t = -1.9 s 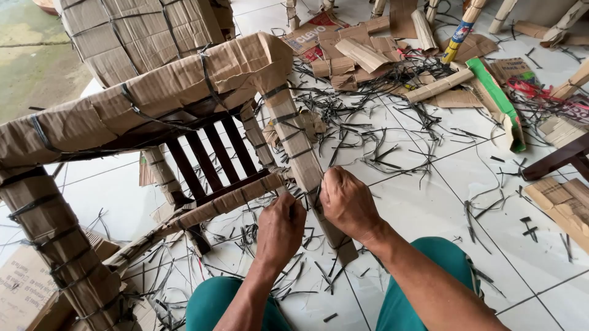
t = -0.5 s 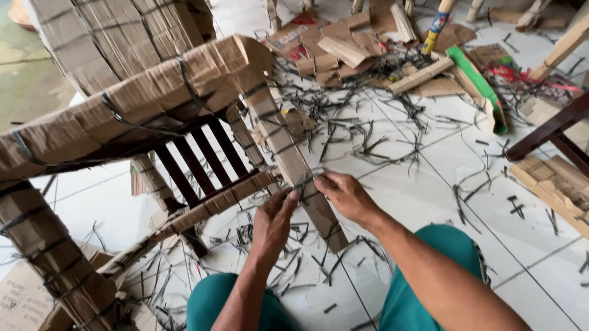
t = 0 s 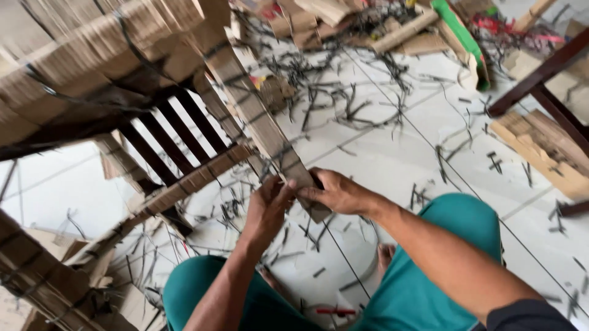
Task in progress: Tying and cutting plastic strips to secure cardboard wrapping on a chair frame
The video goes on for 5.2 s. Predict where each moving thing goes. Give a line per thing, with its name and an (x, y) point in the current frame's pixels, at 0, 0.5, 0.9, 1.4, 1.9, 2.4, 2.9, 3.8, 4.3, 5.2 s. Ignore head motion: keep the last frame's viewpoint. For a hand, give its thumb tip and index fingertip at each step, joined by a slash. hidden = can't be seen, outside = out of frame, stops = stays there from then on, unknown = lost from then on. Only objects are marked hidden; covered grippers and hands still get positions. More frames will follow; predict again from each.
long black plastic strip: (375, 253) (375, 253) (373, 246) (363, 157) (333, 187) (317, 202) (331, 148) (311, 172) (297, 220) (295, 195)
left hand: (293, 182)/(290, 181) (303, 191)/(295, 199) (310, 197)/(297, 193) (323, 222)/(315, 238) (330, 189)/(352, 183) (336, 212)/(343, 220) (271, 192)/(281, 206) (272, 199)/(279, 201) (284, 195)/(288, 202) (291, 197)/(288, 199)
right hand: (294, 189)/(297, 188) (320, 168)/(325, 178) (372, 232)/(380, 231) (392, 143)/(399, 133) (372, 148)/(372, 142) (314, 211)/(302, 202) (347, 160)/(342, 159) (322, 166)/(323, 180) (304, 248)/(313, 257) (297, 189)/(302, 193)

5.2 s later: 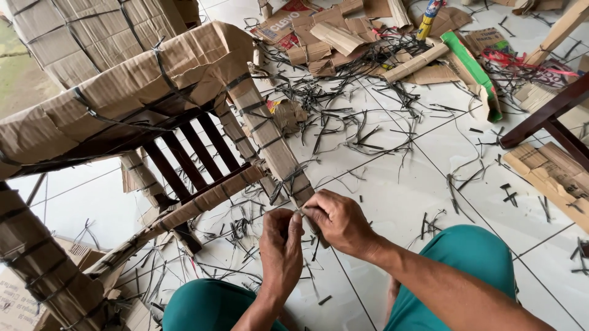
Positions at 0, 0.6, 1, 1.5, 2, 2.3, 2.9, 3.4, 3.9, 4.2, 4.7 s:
long black plastic strip: (301, 214) (308, 230) (306, 219) (303, 216) (302, 215) (308, 208) (299, 216) (311, 208) (308, 208) (310, 210) (301, 215)
left hand: (298, 216)/(295, 218) (302, 216)/(297, 233) (301, 214)/(302, 222) (298, 217)/(288, 219) (304, 218)/(290, 210) (293, 224)/(295, 220) (296, 220)/(301, 215) (299, 219)/(304, 222) (306, 215)/(300, 230) (300, 220)/(297, 231) (279, 216)/(275, 238)
right hand: (304, 209)/(309, 213) (319, 231)/(321, 236) (322, 216)/(309, 202) (318, 216)/(313, 213) (309, 212)/(315, 215) (326, 193)/(336, 199) (301, 209)/(303, 219) (327, 190)/(330, 199) (318, 191)/(317, 200) (320, 183)/(322, 198) (319, 182)/(320, 191)

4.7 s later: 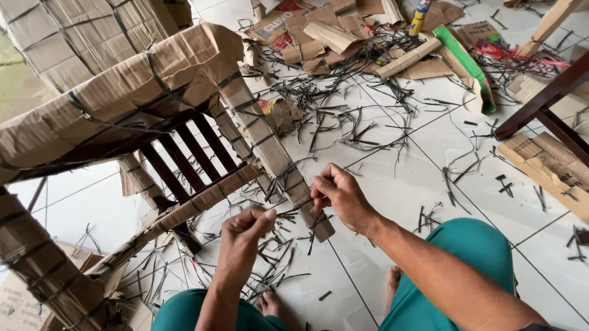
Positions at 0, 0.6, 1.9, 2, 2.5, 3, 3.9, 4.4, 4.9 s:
long black plastic strip: (296, 208) (303, 196) (315, 173) (315, 178) (308, 175) (333, 168) (325, 166) (319, 183) (314, 187)
left hand: (274, 210)/(271, 231) (298, 136)/(279, 112) (306, 197)/(307, 196) (306, 197)/(305, 195) (306, 196)/(307, 194) (321, 183)/(324, 184) (309, 184)/(314, 187) (318, 192)/(318, 188) (314, 200)/(303, 184)
right hand: (313, 175)/(314, 184) (309, 181)/(308, 190) (365, 150)/(382, 171) (359, 174)/(362, 189) (312, 183)/(313, 190) (318, 187)/(316, 192) (321, 183)/(320, 190) (320, 183)/(318, 186) (318, 182)/(316, 180)

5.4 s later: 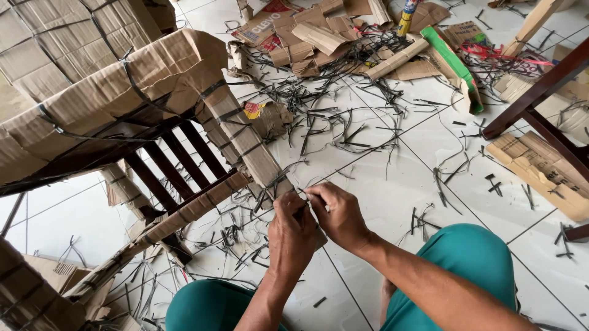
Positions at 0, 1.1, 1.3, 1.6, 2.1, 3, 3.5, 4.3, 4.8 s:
long black plastic strip: (306, 199) (309, 203) (308, 202) (307, 203) (306, 201) (312, 216) (319, 295) (297, 298) (295, 295)
left hand: (307, 210)/(293, 197) (304, 207)/(308, 198) (309, 208)/(306, 203) (303, 206)/(303, 208) (297, 212)/(303, 207) (296, 213)/(307, 239) (305, 212)/(322, 221) (297, 228)/(310, 217) (297, 226)/(310, 215)
right hand: (311, 195)/(306, 191) (311, 196)/(310, 206) (309, 196)/(308, 204) (308, 199)/(309, 203) (306, 193)/(312, 203) (327, 202)/(324, 214) (306, 286)/(308, 300) (339, 292)/(350, 296) outside

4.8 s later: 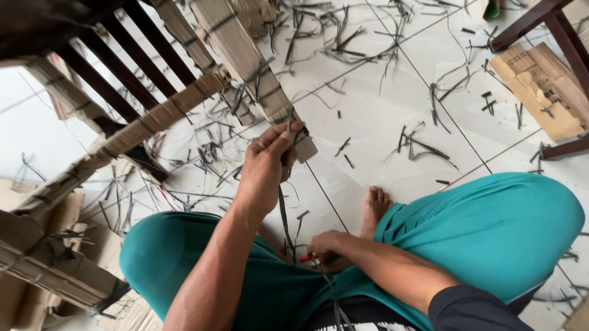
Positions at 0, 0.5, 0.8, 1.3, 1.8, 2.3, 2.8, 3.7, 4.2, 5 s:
red utility knife: (310, 257) (320, 229) (342, 177) outside (298, 7) (352, 39) outside outside outside (437, 53)
long black plastic strip: (283, 207) (286, 136) (291, 128) (339, 134) (339, 134) (339, 134) (339, 134) (320, 99) (320, 113) (299, 157)
left hand: (286, 133)/(301, 122) (288, 135)/(278, 138) (290, 133)/(286, 138) (290, 116)/(296, 120) (290, 85)/(311, 79) (333, 109)/(345, 108) (296, 127)/(290, 84) (290, 120)/(303, 93) (302, 117)/(304, 120) (290, 112)/(291, 107)
right hand: (318, 259)/(311, 253) (324, 232)/(330, 233) (334, 179)/(330, 177) (440, 35)/(418, 19) (355, 124)/(298, 127) (322, 124)/(315, 102) (413, 24)/(407, 10) (399, 60)/(392, 66) (396, 68)/(397, 79) (379, 112)/(387, 109)

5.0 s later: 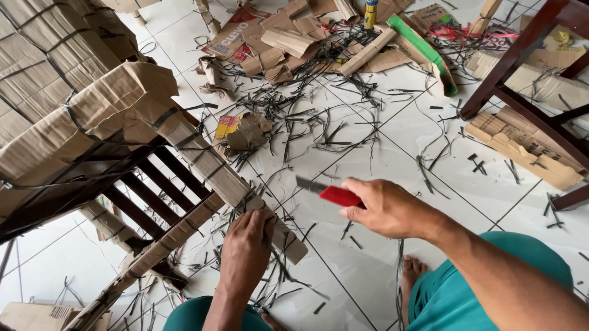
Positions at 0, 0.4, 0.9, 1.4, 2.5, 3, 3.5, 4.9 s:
red utility knife: (335, 194) (316, 228) (300, 226) (298, 226) (301, 224) (334, 171) (332, 183) (319, 282)
long black plastic strip: (281, 262) (278, 273) (278, 270) (286, 260) (288, 263) (272, 262) (307, 298) (307, 298)
left hand: (271, 221)/(271, 217) (264, 223)/(263, 223) (265, 230)/(259, 219) (263, 235)/(255, 226) (259, 237)/(251, 230) (245, 235)/(230, 231) (250, 265)/(254, 253) (285, 246)/(279, 231)
right hand: (342, 212)/(350, 207) (332, 240)/(331, 226) (313, 239)/(312, 227) (309, 237)/(302, 225) (311, 237)/(306, 223) (337, 186)/(345, 182) (337, 199)/(351, 199) (339, 287)/(338, 282)

